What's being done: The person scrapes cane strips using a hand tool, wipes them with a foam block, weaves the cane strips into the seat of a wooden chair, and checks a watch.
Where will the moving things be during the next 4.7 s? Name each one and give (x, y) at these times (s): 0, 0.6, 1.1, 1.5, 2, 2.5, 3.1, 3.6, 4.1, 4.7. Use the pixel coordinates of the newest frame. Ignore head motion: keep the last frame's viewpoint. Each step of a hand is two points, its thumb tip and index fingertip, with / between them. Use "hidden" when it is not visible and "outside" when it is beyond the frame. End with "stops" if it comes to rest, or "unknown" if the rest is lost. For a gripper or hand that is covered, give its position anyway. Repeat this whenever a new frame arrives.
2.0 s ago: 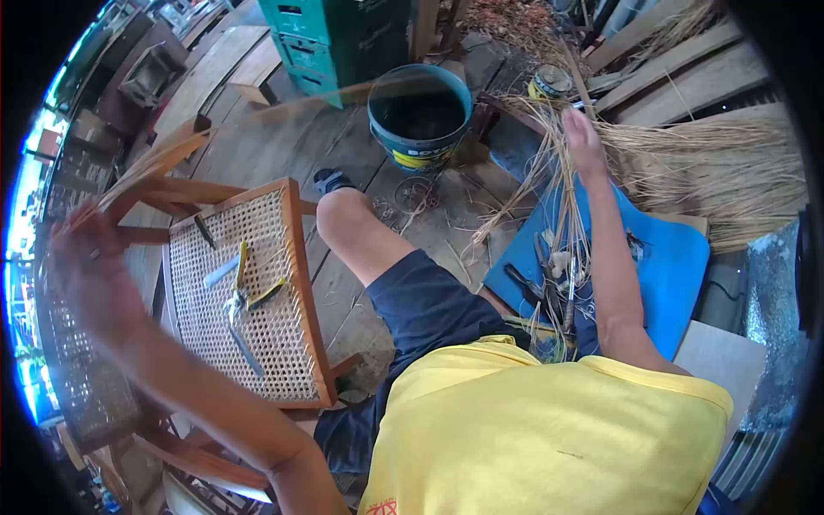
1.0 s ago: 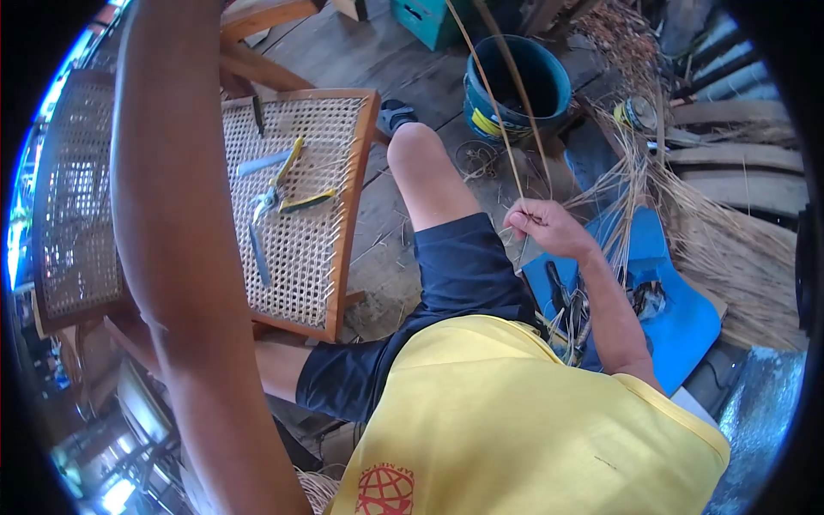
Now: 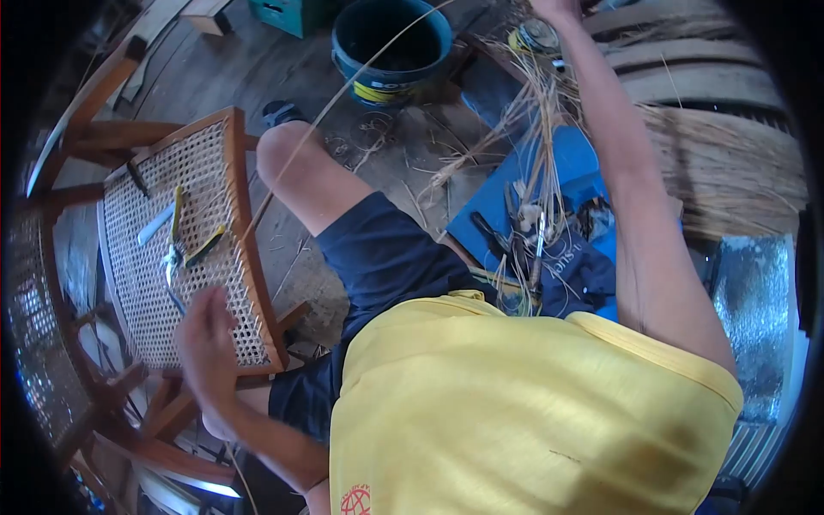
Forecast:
long thin cane strip: (328, 109) (333, 250) (372, 226) (369, 132) (338, 126) (321, 122) (316, 112) (310, 165) (302, 142) (364, 23)
black-handled scraping tool: (491, 238) (491, 238) (491, 238) (491, 238) (491, 238) (491, 238) (506, 224) (488, 223) (499, 230) (392, 218)
left hand: (221, 292)/(225, 285) (302, 311)/(309, 314) (327, 328)/(335, 328) (315, 296)/(325, 297) (312, 295)/(319, 296) (309, 295)/(317, 296) (306, 293)/(314, 294) (304, 292)/(312, 290) (297, 292)/(310, 291) (346, 172)/(358, 164)
right hand: outside (378, 188)/(380, 185) (425, 141)/(427, 136) (520, 108)/(522, 87) (516, 190)/(518, 174) (540, 205)/(541, 196) (498, 233)/(510, 223) (492, 232)/(496, 228) (512, 214)/(512, 223) (413, 223)/(413, 224)

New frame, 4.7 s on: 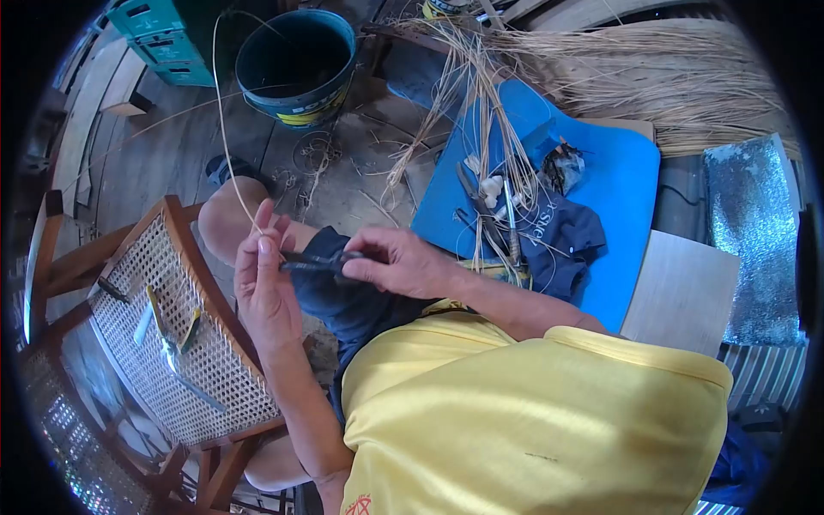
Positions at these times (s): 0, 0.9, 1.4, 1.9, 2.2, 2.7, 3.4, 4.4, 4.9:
long thin cane strip: (218, 90) (222, 82) (216, 82) (212, 77) (210, 83) (205, 88) hidden (204, 98) (205, 105)
black-handled scraping tool: (328, 264) (351, 264) (352, 264) (353, 266) (351, 268) (348, 270) hidden (344, 272) (342, 274)
dark metal knife: (474, 197) (474, 197) (474, 197) (471, 195) (484, 195) (470, 202) (470, 202) (479, 215) (468, 220)
bunch of loose cane offcuts: (493, 116) (493, 116) (493, 116) (493, 116) (493, 116) (493, 116) (534, 111) (499, 111) (499, 111)
left hand: (262, 245)/(271, 231) (273, 214)/(284, 203) (271, 217)/(281, 205) (269, 220)/(279, 207) (268, 222)/(276, 209) (265, 226)/(276, 213) unknown
right hand: (351, 261)/(353, 259) (485, 163)/(484, 151) (493, 178)/(497, 175) (478, 226)/(486, 215) (482, 216)/(490, 218) (500, 183)/(522, 174) (558, 139)/(558, 144) (479, 193)/(494, 179) (480, 179)/(489, 179)

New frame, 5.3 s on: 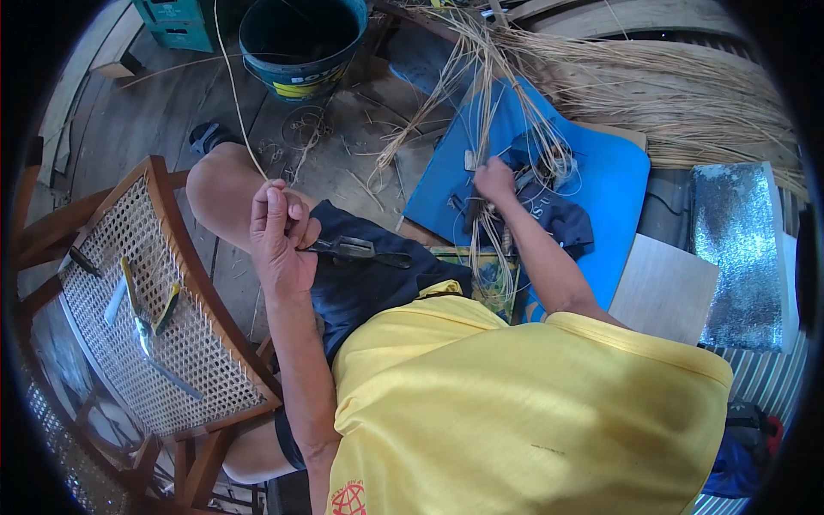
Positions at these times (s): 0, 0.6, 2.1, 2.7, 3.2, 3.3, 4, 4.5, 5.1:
long thin cane strip: (224, 54) (221, 56) (226, 62) (215, 51) (202, 67) (197, 71) (124, 175) hidden hidden
black-handled scraping tool: (350, 248) (347, 249) (349, 250) (342, 249) (332, 257) (328, 261) (278, 231) (440, 118) (423, 121)
small white foam block: (470, 160) (480, 156) (326, 171) (328, 166) (305, 156) (299, 161) (180, 175) (166, 226) (176, 223)
left hand: (268, 194)/(281, 181) (266, 195)/(279, 183) (293, 181)/(301, 178) (293, 181)/(303, 179) (288, 185)/(291, 174) (286, 186)/(288, 172) (166, 202)/(180, 192) (161, 243)/(164, 233) (169, 236)/(173, 225)
right hand: (482, 168)/(488, 169) (473, 161)/(477, 152) (335, 186)/(320, 160) (335, 177)/(327, 167) (312, 161)/(305, 168) (308, 164)/(300, 170) (309, 241)/(301, 203) (455, 132)/(459, 116) (436, 121)/(441, 133)

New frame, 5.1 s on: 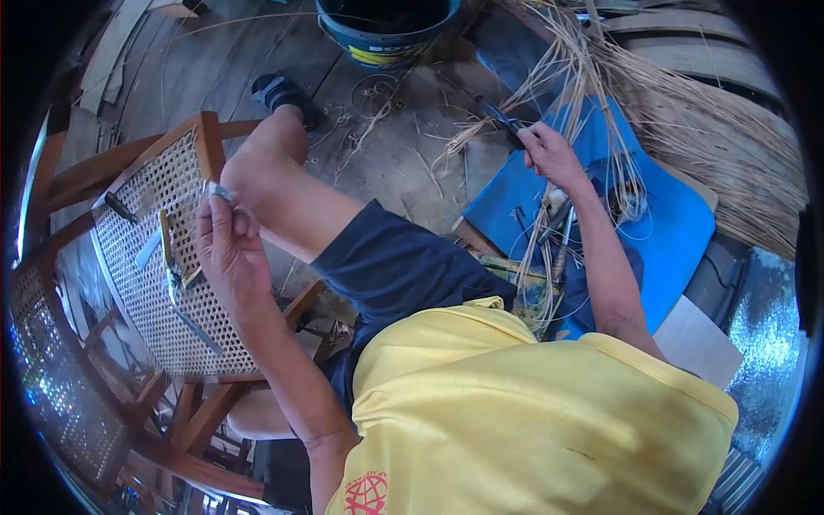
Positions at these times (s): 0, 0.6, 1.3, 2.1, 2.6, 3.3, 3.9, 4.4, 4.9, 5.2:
long thin cane strip: hidden (143, 177) (228, 72) (215, 71) (193, 92) (249, 73) (230, 163) (226, 191) (229, 200) (229, 173)
black-handled scraping tool: (507, 126) (427, 123) (324, 199) (288, 193) (274, 191) (273, 212) (273, 312) (266, 320) (267, 319) (262, 301)
small white foam block: (221, 192) (210, 266) (312, 216) (306, 214) (295, 215) (300, 230) (296, 321) (284, 323) (285, 321) (279, 305)
left hand: (211, 207)/(217, 195) (201, 275)/(203, 263) (303, 226)/(307, 216) (300, 216)/(301, 210) (290, 220)/(288, 217) (313, 248)/(313, 235) (307, 321)/(313, 315) (290, 333)/(296, 326) (290, 336)/(298, 331) (288, 321)/(292, 313)
right hand: (521, 131)/(522, 143) (438, 123)/(441, 144) (348, 199)/(357, 201) (321, 211)/(328, 209) (304, 214)/(307, 200) (301, 226)/(311, 215) (301, 320)/(309, 308) (283, 324)/(300, 316) (288, 324)/(303, 317) (283, 303)/(296, 302)

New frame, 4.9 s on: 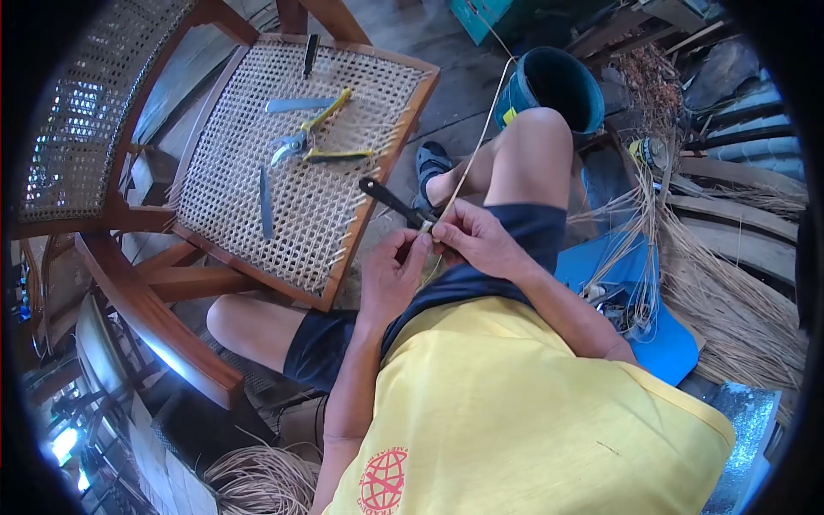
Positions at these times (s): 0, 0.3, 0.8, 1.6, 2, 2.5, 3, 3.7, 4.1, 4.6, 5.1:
long thin cane strip: (489, 118) (492, 108) (466, 96) (437, 173) (437, 161) (411, 222) (401, 243) (406, 221) (400, 239) (384, 243) (422, 203)
black-handled scraping tool: (412, 215) (418, 200) (405, 192) (460, 108) (415, 160) (390, 217) (461, 99) (386, 212) (450, 108) (415, 143) (414, 178)
small white foam block: (427, 227) (431, 213) (417, 197) (466, 108) (426, 163) (399, 222) (466, 97) (395, 215) (457, 107) (424, 145) (425, 178)
left hand: (426, 239)/(426, 244) (433, 227)/(432, 228) (423, 210)/(421, 219) (318, 387)/(320, 397) (348, 370)/(320, 334) (403, 247)/(397, 267) (304, 448)/(303, 454) (401, 234)/(400, 247) (334, 385)/(332, 400) (373, 354)/(338, 295) (418, 213)/(411, 228)
right hand: (436, 228)/(441, 235) (442, 211)/(442, 222) (424, 198)/(434, 211) (472, 105)/(479, 119) (434, 155)/(442, 172) (406, 211)/(421, 228) (470, 95)/(475, 108) (400, 205)/(418, 217) (463, 103)/(468, 116) (430, 137)/(441, 152) (432, 171)/(442, 184)

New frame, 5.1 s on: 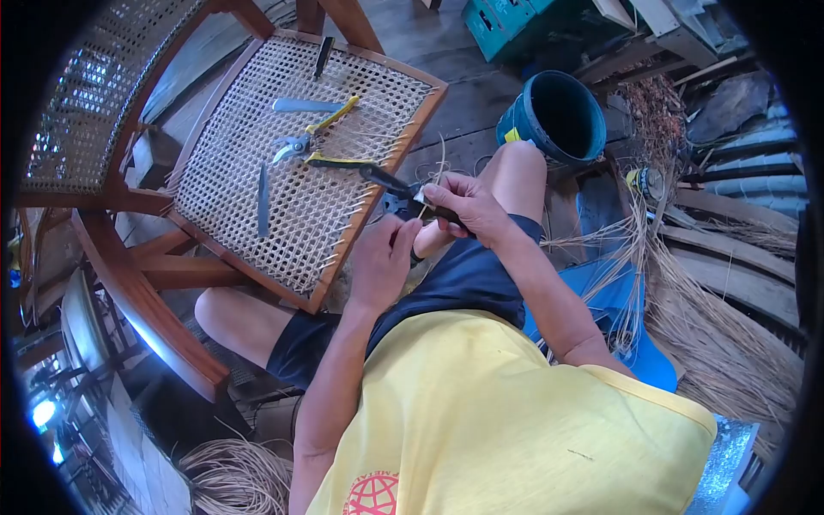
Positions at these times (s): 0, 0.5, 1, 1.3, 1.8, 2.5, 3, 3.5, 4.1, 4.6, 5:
long thin cane strip: (417, 219) (338, 371) (356, 298) (378, 270) (299, 342) (372, 235) (377, 265) (435, 284) (369, 254) (359, 292) (355, 294)
black-handled scraping tool: (412, 193) (519, 67) (431, 178) (377, 205) (382, 204) (526, 70) (449, 118) (413, 168) (475, 175) (486, 107) (391, 197)
small white foam block: (422, 194) (519, 65) (442, 181) (394, 211) (404, 211) (536, 73) (460, 122) (433, 173) (473, 148) (489, 97) (404, 193)
left hand: (412, 228)/(404, 242) (270, 441)/(268, 453) (348, 313)/(347, 310) (367, 284)/(367, 289) (380, 273)/(379, 262) (297, 377)/(298, 379) (300, 376)/(308, 380) (361, 322)/(362, 321) (353, 277)/(358, 276) (283, 399)/(286, 398) (344, 310)/(342, 309)
right hand: (430, 188)/(439, 202) (523, 60)/(524, 73) (452, 180)/(456, 191) (400, 211)/(413, 219) (411, 202)/(419, 215) (537, 73)/(543, 90) (465, 123)/(471, 135) (444, 168)/(449, 172) (480, 147)/(482, 161) (488, 95)/(495, 111) (411, 186)/(420, 199)

